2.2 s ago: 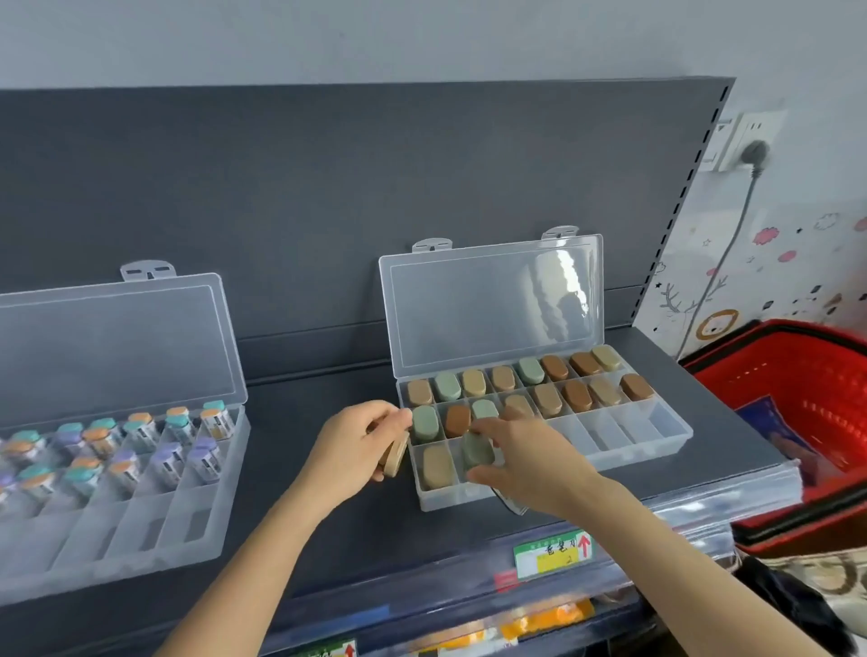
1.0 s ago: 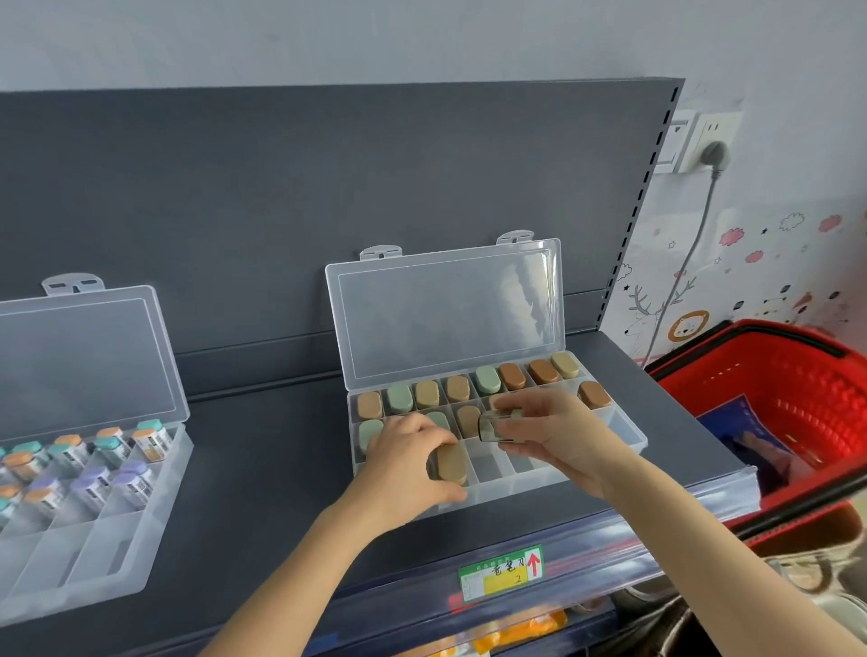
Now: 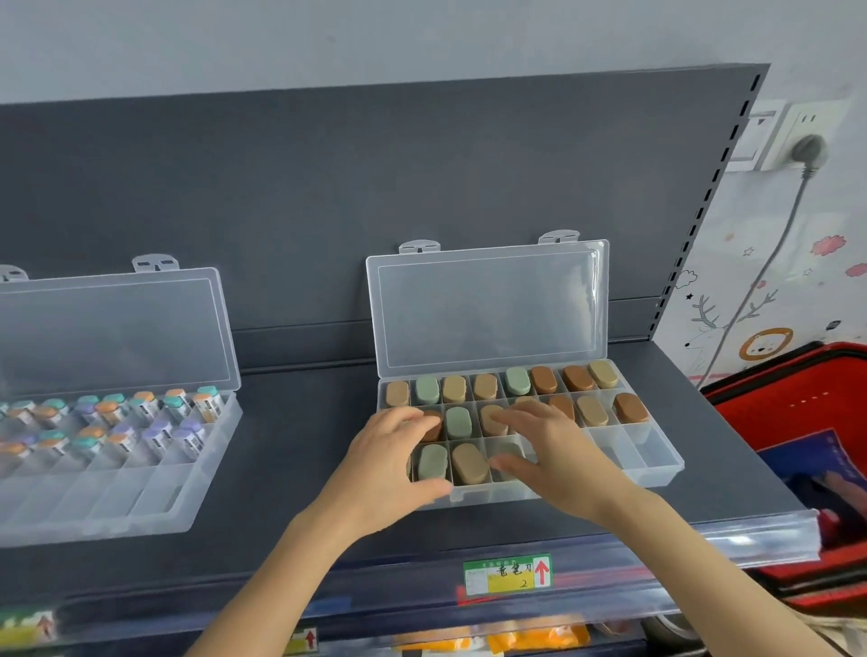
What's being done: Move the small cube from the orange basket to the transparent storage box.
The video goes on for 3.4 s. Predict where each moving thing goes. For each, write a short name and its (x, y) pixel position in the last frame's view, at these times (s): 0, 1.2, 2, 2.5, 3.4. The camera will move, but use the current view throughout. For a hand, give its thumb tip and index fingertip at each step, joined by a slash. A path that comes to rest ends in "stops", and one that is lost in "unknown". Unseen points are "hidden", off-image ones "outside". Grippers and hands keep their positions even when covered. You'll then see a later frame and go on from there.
left hand: (456, 472)/(444, 404) outside outside outside outside
right hand: (488, 451)/(482, 408) outside outside outside outside

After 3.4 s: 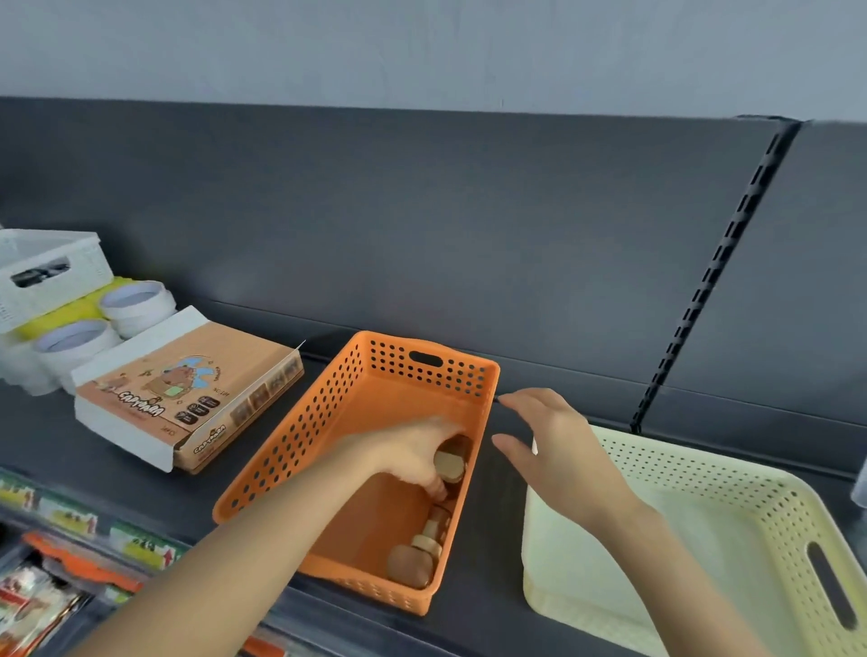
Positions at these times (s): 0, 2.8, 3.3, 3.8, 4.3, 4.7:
beige-capped small cube: (448, 467) (333, 442) (324, 428) (364, 405) (595, 545) outside
brown-capped small cube: hidden (389, 515) (384, 440) (428, 394) outside hidden
beige-capped small cube: hidden hidden hidden (442, 417) (715, 637) outside
tan-capped small cube: hidden (337, 419) (329, 406) (367, 383) (592, 501) outside
left hand: (443, 483)/(465, 418) (350, 466)/(363, 412) (345, 451)/(354, 395) (393, 428)/(392, 370) (632, 599)/(642, 507) outside
right hand: (495, 427)/(489, 390) (396, 531)/(398, 502) (378, 466)/(388, 453) (442, 381)/(443, 385) (788, 607)/(753, 594) outside

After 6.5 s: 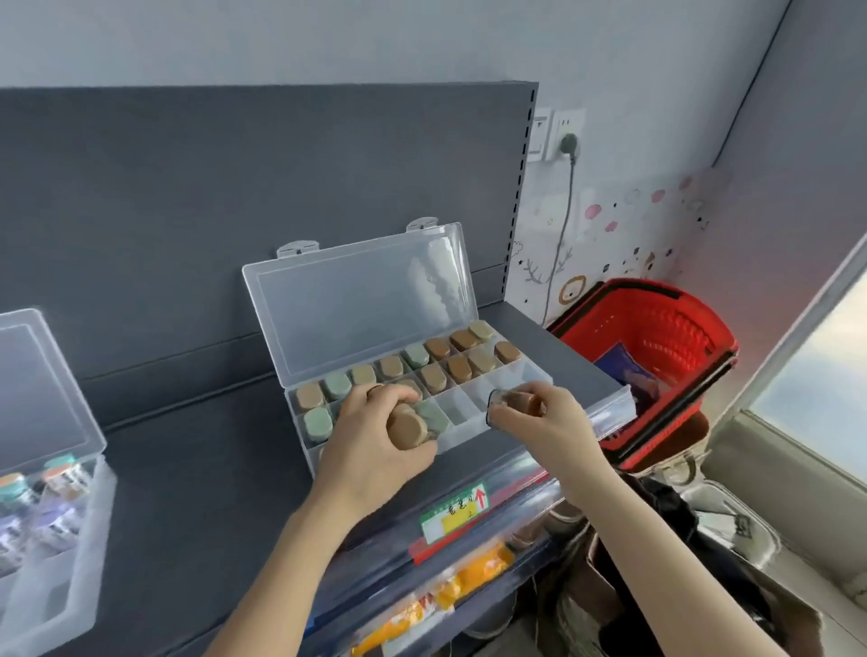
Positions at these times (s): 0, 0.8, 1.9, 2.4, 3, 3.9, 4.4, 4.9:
beige-capped small cube: (408, 429) (387, 397) (410, 383) (415, 375) (427, 367) (519, 348) (534, 341) (537, 349)
brown-capped small cube: (516, 404) (451, 395) (460, 405) stops
beige-capped small cube: hidden hidden (484, 343) (492, 353) (489, 386) stops
tan-capped small cube: hidden hidden hidden hidden hidden (466, 357) (500, 359) (505, 381)
left hand: (438, 441)/(421, 392) (414, 403)/(398, 360) (436, 386)/(416, 347) (440, 379)/(421, 342) (454, 374)/(437, 335) (483, 355)/(480, 332) (522, 366)/(507, 335) (524, 387)/(499, 347)
right hand: (488, 408)/(499, 403) (434, 406)/(458, 401) (475, 358)/(465, 337) (481, 357)/(477, 346) (477, 380)/(464, 378) (531, 336)/(515, 337) (527, 345)/(526, 335) (532, 346)/(539, 341)

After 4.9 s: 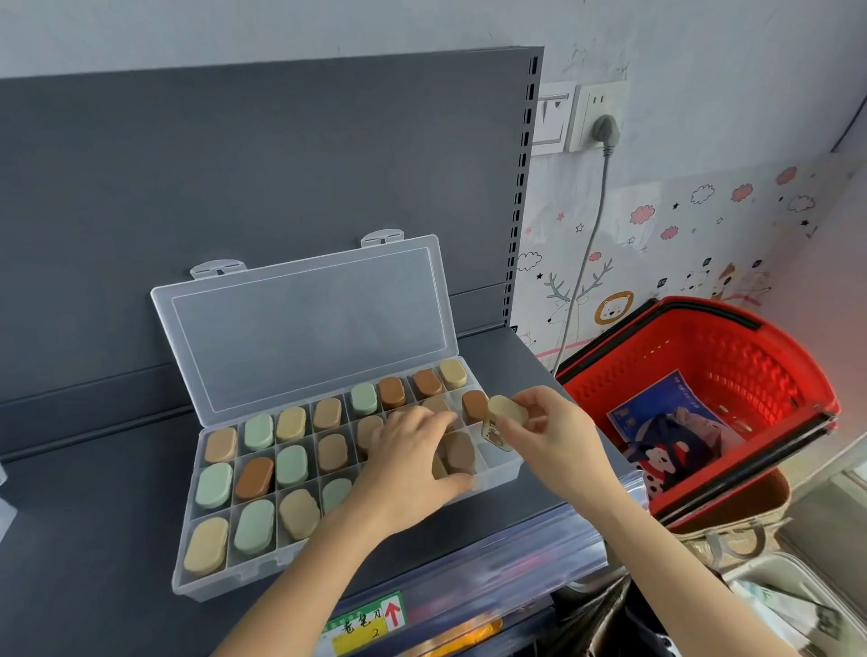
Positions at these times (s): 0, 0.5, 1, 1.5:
beige-capped small cube: (504, 416) (490, 442) hidden hidden
left hand: (478, 467)/(459, 404) (402, 451)/(400, 401) (329, 474)/(321, 417) (312, 479)/(300, 423)
right hand: (497, 411)/(510, 403) (474, 436)/(505, 428) (455, 426)/(454, 398) (456, 435)/(453, 402)

